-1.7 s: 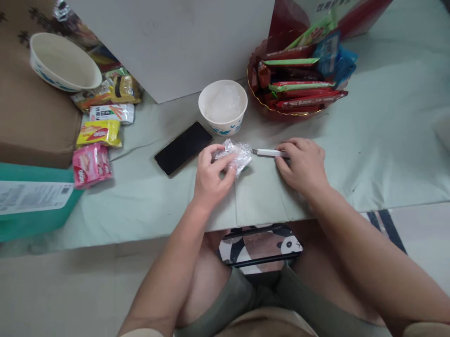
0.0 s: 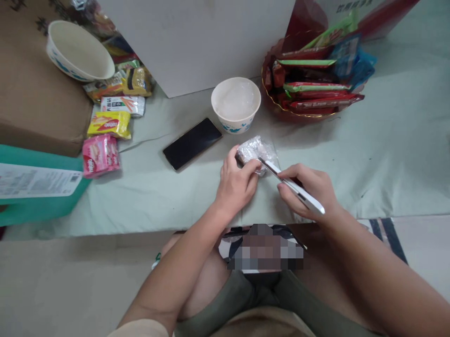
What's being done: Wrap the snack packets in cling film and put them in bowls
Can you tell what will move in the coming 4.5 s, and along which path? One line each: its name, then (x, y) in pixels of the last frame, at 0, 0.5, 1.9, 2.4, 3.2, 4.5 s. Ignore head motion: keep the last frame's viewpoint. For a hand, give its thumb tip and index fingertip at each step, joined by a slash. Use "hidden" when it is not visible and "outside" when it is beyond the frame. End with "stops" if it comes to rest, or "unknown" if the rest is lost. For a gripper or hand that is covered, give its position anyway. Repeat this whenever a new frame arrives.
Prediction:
clear cling film sheet: (258, 154) (258, 153) (233, 165) (236, 162) (232, 182) (224, 180)
small biscuit packets, green and white: (252, 154) (255, 154) (256, 167) (258, 163) (255, 168) (247, 177)
white utility knife: (298, 191) (309, 162) (297, 159) stops
left hand: (254, 173)/(258, 167) (255, 169)/(246, 152) (211, 153)/(209, 156) (219, 155)/(215, 152) (205, 184)/(210, 205) (229, 176)/(216, 178)
right hand: (279, 184)/(278, 182) (299, 166)/(296, 156) (280, 168)/(274, 150) (290, 169)/(282, 162) (261, 205)/(262, 209) (251, 193)/(240, 194)

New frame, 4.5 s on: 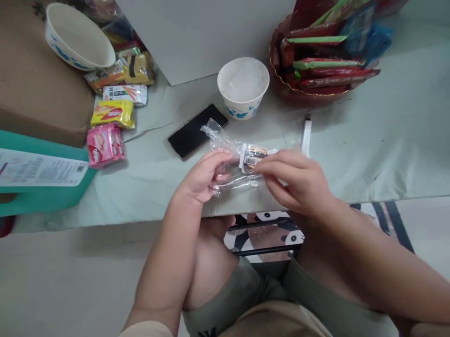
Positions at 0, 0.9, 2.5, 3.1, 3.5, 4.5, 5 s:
clear cling film sheet: (232, 161) (241, 155) (230, 165) (217, 173) (231, 173) (231, 173) (228, 167)
small biscuit packets, green and white: (256, 158) (275, 153) (336, 109) (310, 49) (297, 22) (268, 58) (290, 36)
left hand: (238, 156)/(223, 160) (227, 154)/(224, 159) (174, 164)/(183, 180) (178, 174)/(184, 185) (190, 172)/(194, 185) (197, 177)/(198, 188) (198, 172)/(201, 185)
right hand: (261, 173)/(249, 176) (257, 170)/(259, 140) (358, 86)/(333, 91) unknown

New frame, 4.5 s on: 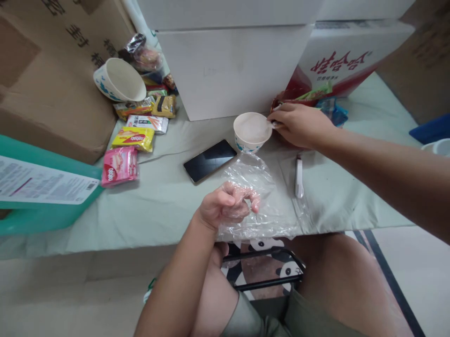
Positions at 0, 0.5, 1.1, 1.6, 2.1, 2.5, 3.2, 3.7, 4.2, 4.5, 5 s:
clear cling film sheet: (259, 198) (256, 193) (257, 192) (257, 190) (248, 181) (264, 190) (239, 204) (253, 191) (264, 187) (266, 185) (263, 189)
small biscuit packets, green and white: (276, 117) (288, 103) (284, 109) (283, 118) stops
left hand: (235, 201)/(227, 209) (237, 196)/(228, 207) (240, 195)/(231, 207) (238, 191)/(227, 201) (228, 180)/(221, 188) (224, 172)/(216, 179) (199, 171)/(193, 193) (215, 175)/(202, 197) (227, 176)/(217, 179) (226, 168)/(216, 171) (223, 170)/(219, 174)
right hand: (277, 123)/(269, 117) (300, 86)/(299, 80) (294, 88)/(298, 88) (304, 89)/(299, 81) (270, 208)/(274, 178) (300, 205)/(312, 217) (308, 255)/(311, 255) (284, 188)/(275, 198) (299, 173)/(293, 184) (302, 167)/(298, 168) unknown

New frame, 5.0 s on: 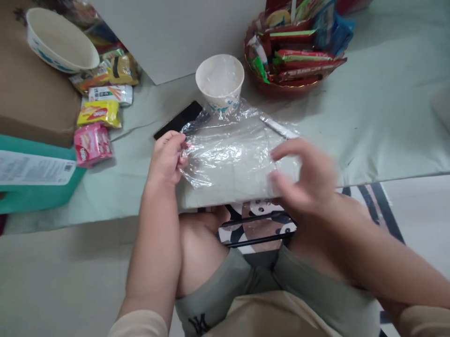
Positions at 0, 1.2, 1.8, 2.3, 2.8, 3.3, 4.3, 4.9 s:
clear cling film sheet: (236, 154) (249, 192) (255, 190) (254, 191) (257, 189) (273, 206) (270, 232) (274, 234)
left hand: (186, 138)/(179, 142) (218, 224)/(226, 216) (204, 207)/(206, 206) (199, 186)/(201, 201) (207, 188)/(200, 182) (235, 251)/(234, 240) unknown

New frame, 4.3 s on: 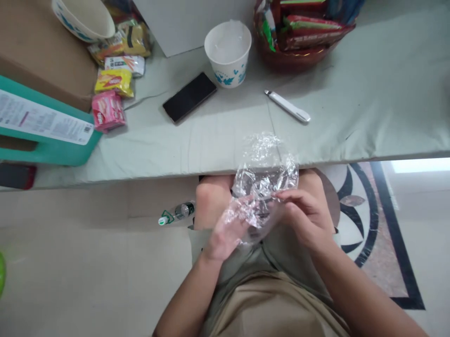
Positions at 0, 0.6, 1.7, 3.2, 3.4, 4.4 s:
clear cling film sheet: (262, 187) (266, 193) (258, 194) (258, 213) (255, 208) (258, 208)
right hand: (284, 205)/(278, 196) (292, 223)/(286, 210) (282, 226)/(271, 210) (273, 203)/(273, 194) (264, 206)/(267, 205) (265, 213)/(271, 196)

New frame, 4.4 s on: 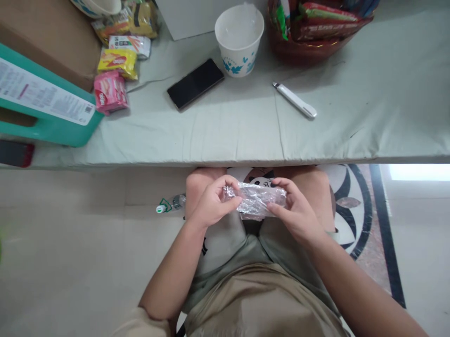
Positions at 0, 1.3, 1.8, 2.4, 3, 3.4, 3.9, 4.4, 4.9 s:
clear cling film sheet: (257, 199) (289, 2) (260, 17) (234, 31) stops
yellow wafer packets in film: (118, 63) (118, 63) (118, 63) (118, 63) (110, 68) (130, 40) (199, 23) (271, 69) (249, 75)
white snack packet in film: (130, 45) (130, 45) (130, 45) (130, 45) (130, 45) (164, 73) (175, 76) stops
left hand: (244, 199)/(238, 193) (239, 50)/(238, 72) (203, 40)/(206, 60) (172, 68)/(170, 73) (135, 80)/(137, 84) (128, 72)/(135, 81) (147, 50)/(155, 68) (244, 58)/(242, 47) (257, 73)/(233, 65)
right hand: (264, 204)/(271, 188) (268, 6)/outside unknown

